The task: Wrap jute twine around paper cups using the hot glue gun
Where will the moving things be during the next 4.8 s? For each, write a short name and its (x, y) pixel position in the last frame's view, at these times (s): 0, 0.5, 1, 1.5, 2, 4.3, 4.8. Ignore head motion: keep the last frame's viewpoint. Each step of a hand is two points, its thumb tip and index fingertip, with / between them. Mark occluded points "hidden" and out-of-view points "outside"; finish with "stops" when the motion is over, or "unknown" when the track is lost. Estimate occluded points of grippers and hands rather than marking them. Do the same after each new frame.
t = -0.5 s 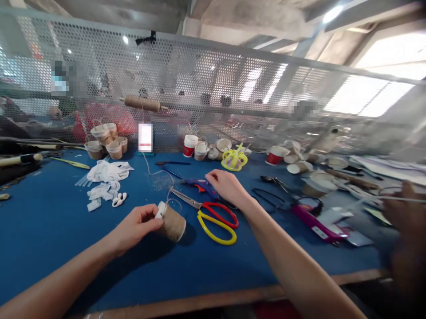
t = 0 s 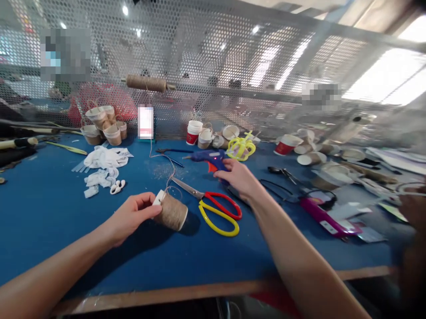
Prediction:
twine-wrapped paper cup: (171, 211) (169, 200) (168, 203) (166, 201) (168, 200) (169, 206) (170, 206)
blue hot glue gun: (212, 159) (211, 185) (204, 197) (203, 202) hidden (206, 203) hidden
right hand: (214, 173)/(214, 167) (201, 201)/(198, 203) (193, 210)/(198, 214) (194, 212)/(198, 216) unknown

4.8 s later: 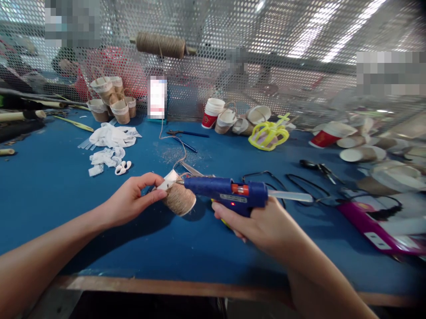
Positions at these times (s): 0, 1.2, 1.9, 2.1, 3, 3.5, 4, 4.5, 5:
twine-wrapped paper cup: (178, 195) (179, 195) (179, 189) (166, 175) (180, 203) (174, 221) (173, 233) (171, 235) (168, 225)
blue hot glue gun: hidden (232, 194) (240, 178) (250, 161) (235, 174) stops
jute twine strand: (182, 145) (182, 145) (182, 145) (182, 145) (182, 145) (183, 172) (183, 172) (181, 175) (179, 171)
left hand: (167, 191)/(166, 197) (166, 192)/(164, 197) (163, 188)/(163, 192) (155, 173)/(155, 177) (164, 196)/(165, 201) (161, 207)/(160, 215) (158, 215)/(157, 223) (158, 218)/(158, 223) (174, 224)/(176, 216)

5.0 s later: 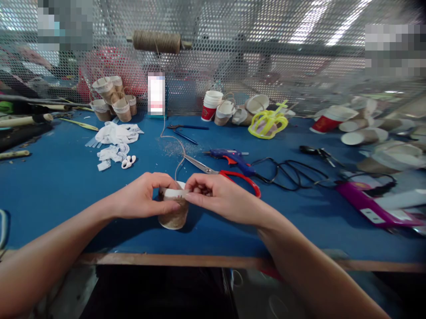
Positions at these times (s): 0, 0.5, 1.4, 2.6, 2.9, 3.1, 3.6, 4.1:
twine-wrapped paper cup: (174, 207) (176, 211) (179, 201) (174, 195) (171, 181) (173, 179) (190, 214) (182, 215)
jute twine strand: (181, 159) (183, 160) (184, 158) (182, 143) (182, 143) (182, 143) (179, 157) (182, 142)
left hand: (179, 206)/(181, 200) (179, 203)/(176, 202) (180, 202)/(181, 201) (169, 184)/(165, 186) (162, 168)/(156, 171) (163, 171)/(157, 173) (176, 191)/(172, 192) (177, 198)/(171, 198)
right hand: (185, 195)/(186, 197) (186, 194)/(187, 198) (184, 193)/(183, 198) (224, 153)/(219, 148) (238, 160)/(239, 164) (236, 164)/(239, 165) (196, 202)/(176, 193) (180, 132)/(172, 134)

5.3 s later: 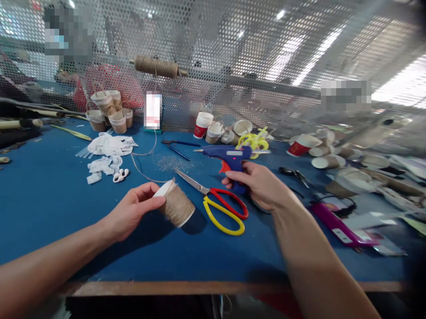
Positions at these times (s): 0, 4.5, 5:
blue hot glue gun: (230, 158) hidden (215, 215)
left hand: (166, 197)/(160, 201) (163, 207)/(174, 191) (163, 206)/(174, 191)

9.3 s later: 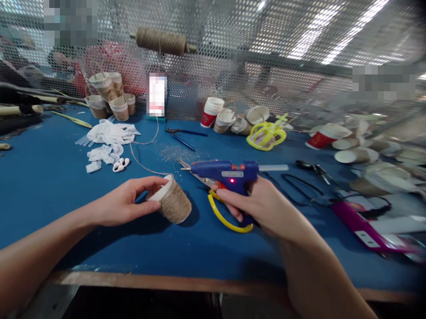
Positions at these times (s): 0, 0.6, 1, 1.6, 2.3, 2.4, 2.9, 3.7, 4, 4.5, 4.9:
twine-wrapped paper cup: (173, 200) (172, 202) (174, 207) (175, 208) (177, 218) (178, 218) (184, 223) (178, 214) (176, 212) (176, 216) (177, 217)
blue hot glue gun: (229, 174) (227, 159) (231, 166) stops
jute twine strand: (134, 158) (134, 158) (134, 158) (185, 152) (183, 158) (184, 157) (171, 162) (162, 167) (162, 164) (158, 168) (156, 169)
left hand: (162, 203)/(175, 185) (161, 203)/(175, 186) (162, 212)/(177, 201) (163, 206)/(167, 208) (162, 212)/(168, 212) (162, 213)/(167, 216) (163, 219)/(173, 228) (174, 220)/(172, 212) (174, 221)/(173, 214) (173, 224)/(172, 218) (175, 220)/(171, 214)
right hand: (214, 189)/(227, 198) (226, 161)/(233, 170) (171, 163)/(171, 186) (206, 161)/(205, 170) (204, 165)/(203, 173) (203, 166)/(203, 175) (190, 175)/(190, 183) (183, 175)/(189, 190) (184, 174)/(189, 190) (176, 189)/(173, 186) (174, 192)/(174, 192)

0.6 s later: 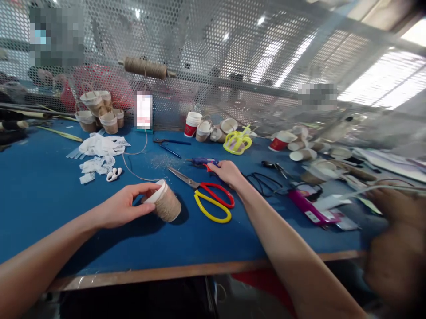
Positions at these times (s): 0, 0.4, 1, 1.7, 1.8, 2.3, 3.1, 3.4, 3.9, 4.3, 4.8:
twine-wrapped paper cup: (165, 202) (167, 205) (168, 206) (171, 214) (172, 214) (176, 215) (170, 211) (169, 209) (170, 212) (170, 213) (167, 203)
jute twine strand: (127, 167) (127, 167) (173, 158) (172, 163) (173, 162) (162, 167) (155, 172) (155, 170) (152, 173) (150, 174) (141, 171)
left hand: (156, 203)/(166, 188) (157, 211)/(169, 200) (158, 205)/(162, 208) (157, 209)/(162, 210) (158, 210)/(162, 213) (159, 214)/(167, 220) (168, 215)/(166, 210) (168, 216)/(167, 212) (167, 218)/(166, 215) (169, 215)/(165, 212) (161, 204)/(156, 208)
right hand: (208, 165)/(214, 172) (163, 168)/(163, 188) (190, 164)/(190, 171) (189, 167)/(189, 174) (189, 168)/(189, 176) (178, 177)/(179, 184) (173, 178)/(179, 190) (173, 177)/(178, 190) (168, 189)/(165, 188) (167, 192)/(167, 193) (181, 175)/(179, 168)

